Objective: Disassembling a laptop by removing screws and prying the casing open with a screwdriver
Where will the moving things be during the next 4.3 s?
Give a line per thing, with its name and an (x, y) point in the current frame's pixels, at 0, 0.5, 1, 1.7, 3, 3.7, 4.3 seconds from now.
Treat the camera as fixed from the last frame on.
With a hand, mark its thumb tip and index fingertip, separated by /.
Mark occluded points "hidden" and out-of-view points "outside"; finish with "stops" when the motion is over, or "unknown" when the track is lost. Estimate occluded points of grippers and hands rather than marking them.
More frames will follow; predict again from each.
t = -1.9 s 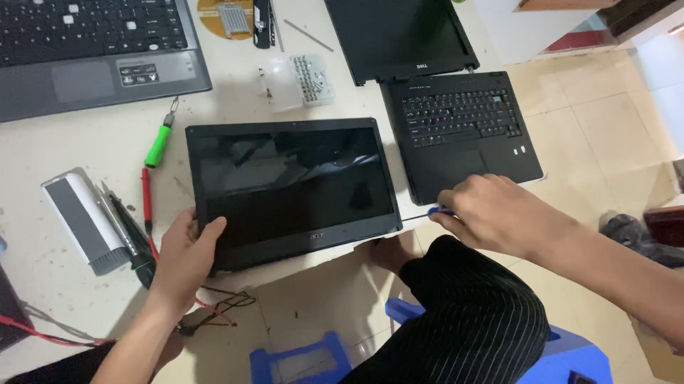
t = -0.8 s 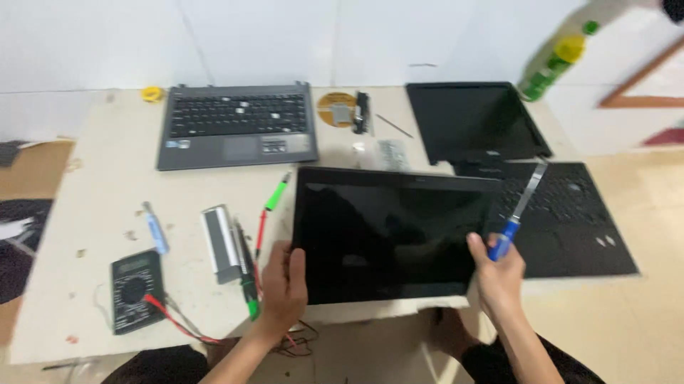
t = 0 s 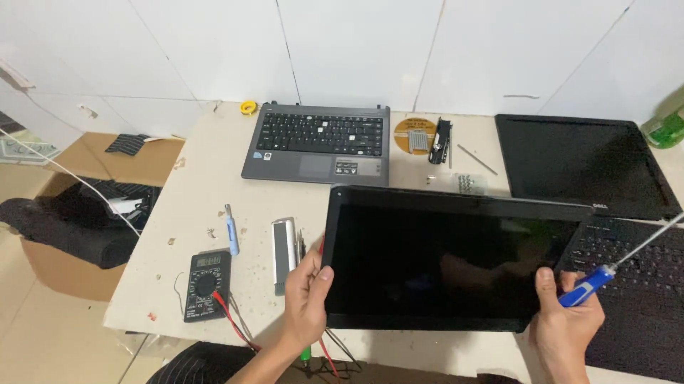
black Acer laptop screen: (447, 262) (434, 257) (430, 256) (450, 260) (595, 160) (588, 161) (588, 161)
blue-handled screwdriver: (609, 270) (587, 252) (564, 242) (676, 262) outside (419, 178) (424, 145)
gray laptop base with keyboard: (318, 144) (318, 144) (318, 144) (318, 144) (318, 144) (326, 146) (327, 130)
left hand: (327, 266)/(312, 287) (324, 258)/(306, 281) (331, 259)/(310, 287) (346, 230)/(360, 238) (530, 149)/(493, 135) (261, 146)/(248, 151) (242, 119)/(248, 134)
right hand: (544, 271)/(564, 294) (532, 259)/(552, 280) (520, 256)/(535, 272) (624, 265)/(602, 262) (653, 282)/(643, 299) (402, 182)/(411, 172) (397, 152)/(398, 158)

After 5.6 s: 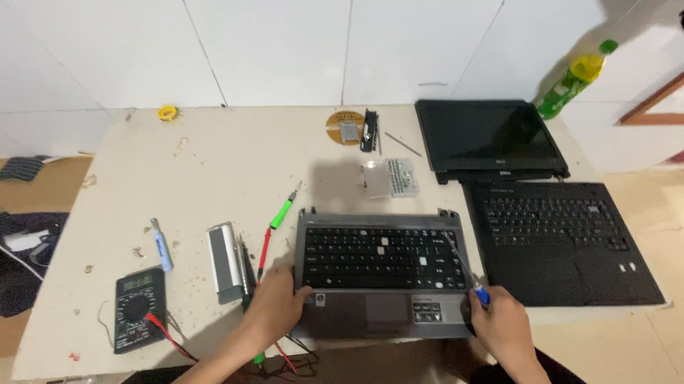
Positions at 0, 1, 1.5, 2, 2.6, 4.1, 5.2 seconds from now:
blue-handled screwdriver: (476, 285) (463, 243) (472, 236) (520, 217) (490, 215) (458, 244) (435, 247)
gray laptop base with keyboard: (383, 273) (374, 259) (374, 264) stops
left hand: (309, 289)/(297, 267) (373, 302)/(372, 271) (380, 333)/(383, 278) (381, 331)/(386, 276) (378, 332)/(385, 277) (384, 332)/(386, 276) (297, 236)/(301, 216)
right hand: (473, 295)/(480, 303) (457, 250)/(459, 260) (477, 249)/(482, 241) (545, 211)/(551, 209) (496, 212)/(506, 210) (447, 242)/(442, 217) (432, 251)/(426, 226)

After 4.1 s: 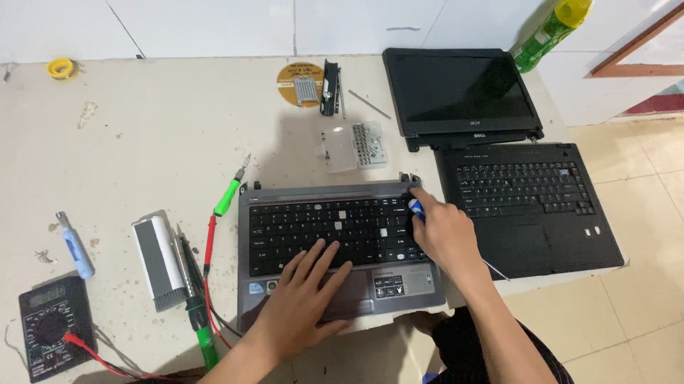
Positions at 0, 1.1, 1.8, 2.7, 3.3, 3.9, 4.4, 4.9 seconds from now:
blue-handled screwdriver: (430, 220) (405, 225) (440, 221) (445, 219) (452, 220) (449, 222) (438, 226) (458, 329)
left hand: (351, 322)/(351, 264) (245, 226)/(249, 200) (242, 227)/(239, 224) (249, 230)/(242, 223) (241, 228)/(237, 217) (239, 229)/(234, 217) (242, 232)/(235, 220) (246, 228)/(233, 223)
right hand: (418, 219)/(413, 190) (402, 229)/(396, 201) (429, 220)/(433, 213) (423, 211)/(425, 206) (435, 215)/(430, 208) (430, 217)/(429, 216) (424, 222)/(421, 214) (454, 303)/(446, 289)

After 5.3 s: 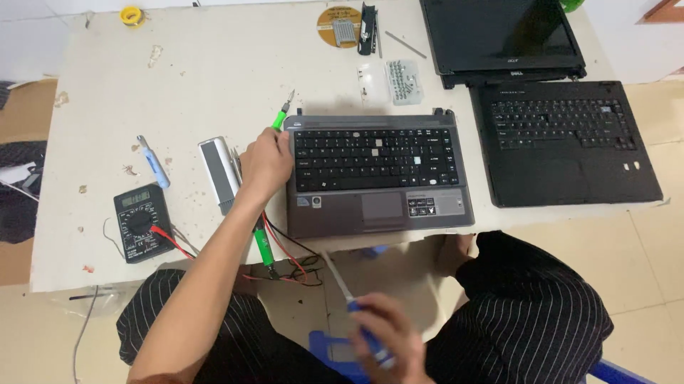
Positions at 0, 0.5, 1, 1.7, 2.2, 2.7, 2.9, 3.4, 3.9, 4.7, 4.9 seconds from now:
blue-handled screwdriver: (353, 305) (326, 299) (325, 299) (337, 302) (320, 302) stops
left hand: (284, 132)/(282, 146) (285, 132)/(281, 142) (284, 131)/(282, 145) (296, 148)/(282, 154) (291, 137)/(287, 151) (292, 136)/(287, 159) (293, 136)/(288, 160) (303, 156)/(284, 157) (312, 177)/(284, 159) (311, 174)/(263, 145) (312, 177)/(281, 163)
right hand: (355, 333)/(353, 315) (327, 323)/(321, 317) (327, 326)/(320, 316) (337, 319)/(341, 285) (318, 308)/(316, 295) (312, 301)/(307, 304) (315, 304)/(308, 302) (319, 299)/(308, 303) (318, 300)/(308, 304) (315, 305)/(309, 308) (314, 304)/(308, 306)

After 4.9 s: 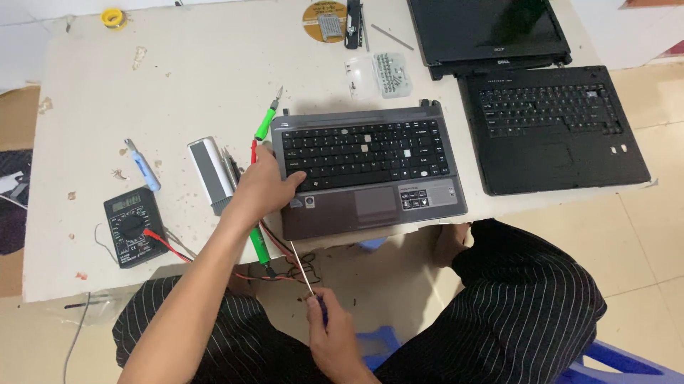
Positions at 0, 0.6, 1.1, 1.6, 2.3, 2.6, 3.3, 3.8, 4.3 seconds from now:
blue-handled screwdriver: (314, 295) (313, 292) (317, 281) (307, 282) (338, 264) (346, 260) (355, 258) (347, 258) (344, 263)
left hand: (303, 173)/(271, 160) (310, 181)/(275, 169) (312, 184)/(275, 173) (313, 185)/(278, 176) (310, 185)/(278, 172) (311, 187)/(282, 173) (311, 186)/(283, 166) stops
right hand: (311, 300)/(306, 302) (307, 297)/(306, 292) (310, 290)/(311, 286) (303, 282)/(296, 291) (332, 256)/(323, 263) (339, 255)/(330, 255) (348, 248)/(341, 261) (342, 251)/(335, 260) (340, 255)/(332, 262)

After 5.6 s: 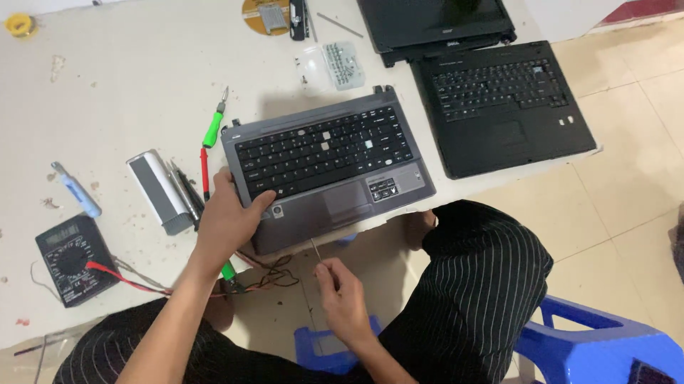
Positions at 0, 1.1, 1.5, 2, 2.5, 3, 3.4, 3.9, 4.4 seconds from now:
blue-handled screwdriver: (325, 269) (333, 284) (335, 276) (338, 287) (391, 323) (400, 295) (403, 290) (407, 283) (389, 248)
gray laptop base with keyboard: (326, 167) (327, 167) (327, 167) (326, 154) (327, 153) (330, 150) (337, 156) (345, 130) (327, 70)
left hand: (270, 192)/(237, 174) (273, 186)/(240, 176) (272, 191)/(218, 171) (291, 232)/(320, 209) (305, 223)/(322, 221) (317, 232)/(319, 219) (323, 234)/(325, 221) (322, 196)/(331, 182) (244, 91)/(283, 76)
right hand: (320, 268)/(316, 280) (325, 263)/(320, 277) (329, 265)/(321, 281) (329, 271)/(317, 276) (386, 307)/(375, 317) (393, 292)/(383, 298) (394, 280)/(383, 286) (404, 281)/(394, 284) (382, 238)/(364, 228)

